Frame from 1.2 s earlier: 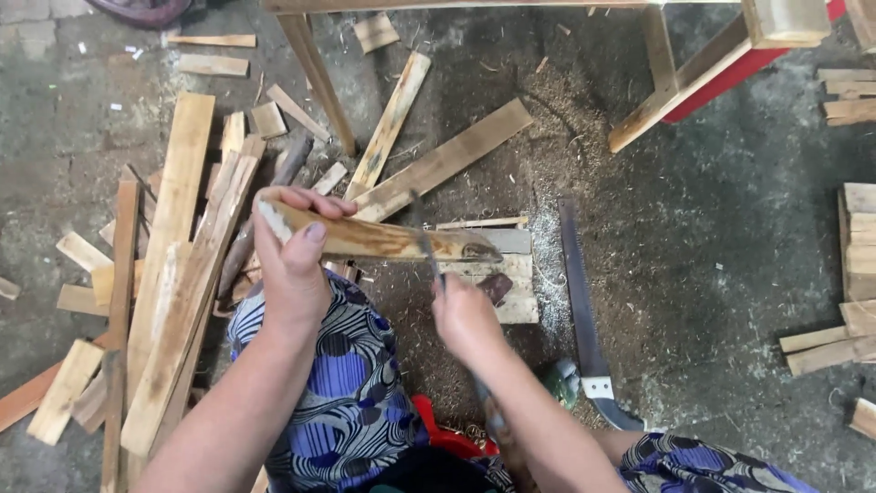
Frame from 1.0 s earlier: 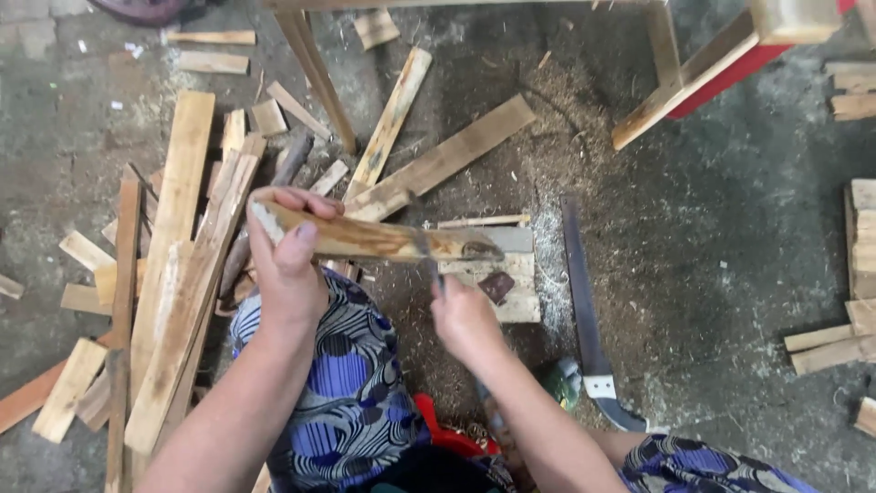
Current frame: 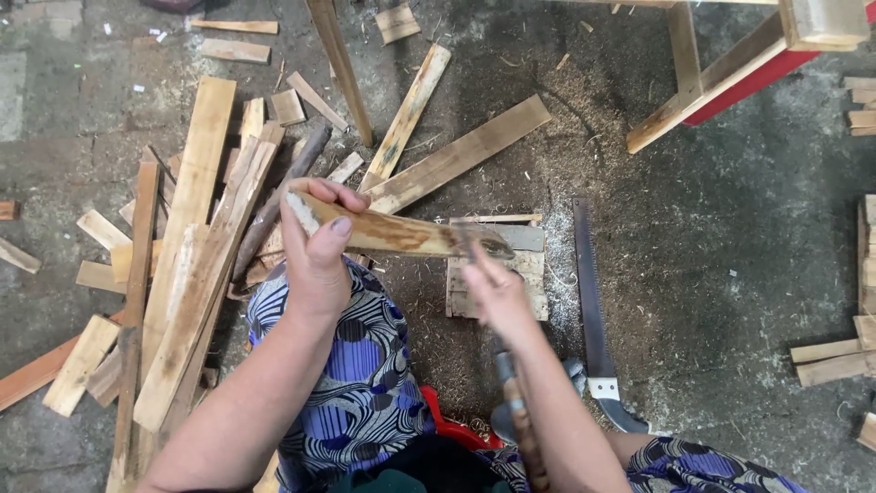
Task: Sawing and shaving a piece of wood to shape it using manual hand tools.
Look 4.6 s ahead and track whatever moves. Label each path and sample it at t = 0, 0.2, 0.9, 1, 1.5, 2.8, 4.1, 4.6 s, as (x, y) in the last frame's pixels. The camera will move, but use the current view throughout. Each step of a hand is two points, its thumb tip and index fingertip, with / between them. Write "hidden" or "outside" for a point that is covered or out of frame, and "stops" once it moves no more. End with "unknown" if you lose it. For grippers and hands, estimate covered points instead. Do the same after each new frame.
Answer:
short wooden plank with dark grain: (397, 236) (402, 239) (406, 247) (415, 248) (397, 256) (375, 258) (389, 280) (413, 287)
long knife with wooden handle: (475, 267) (510, 311) (455, 287) (418, 282) (386, 295) (369, 312) (454, 309) (480, 297)
left hand: (351, 213)/(326, 195) (362, 228)/(335, 200) (355, 247)/(335, 203) (361, 264)/(344, 199) (353, 288)/(314, 161) (291, 260)/(277, 224) (344, 322)/(299, 206) (374, 349)/(349, 219)
right hand: (463, 262)/(470, 241) (495, 256)/(490, 243) (439, 278)/(463, 247) (418, 291)/(446, 252) (398, 332)/(418, 251) (380, 340)/(400, 273) (458, 281)/(477, 254) (480, 277)/(501, 254)

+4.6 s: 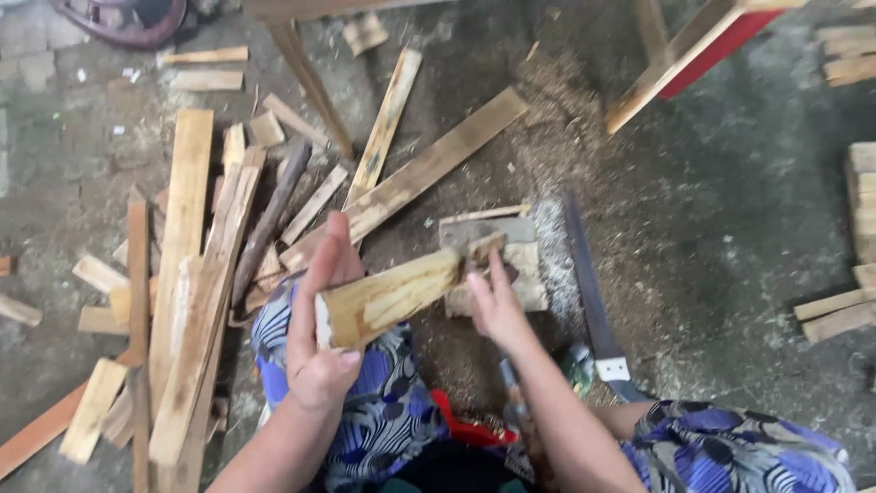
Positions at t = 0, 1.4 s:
long knife with wooden handle: (474, 294) (497, 272)
left hand: (365, 358)/(326, 234) (351, 363)/(340, 313)
right hand: (470, 274)/(489, 250) (493, 265)/(518, 250)

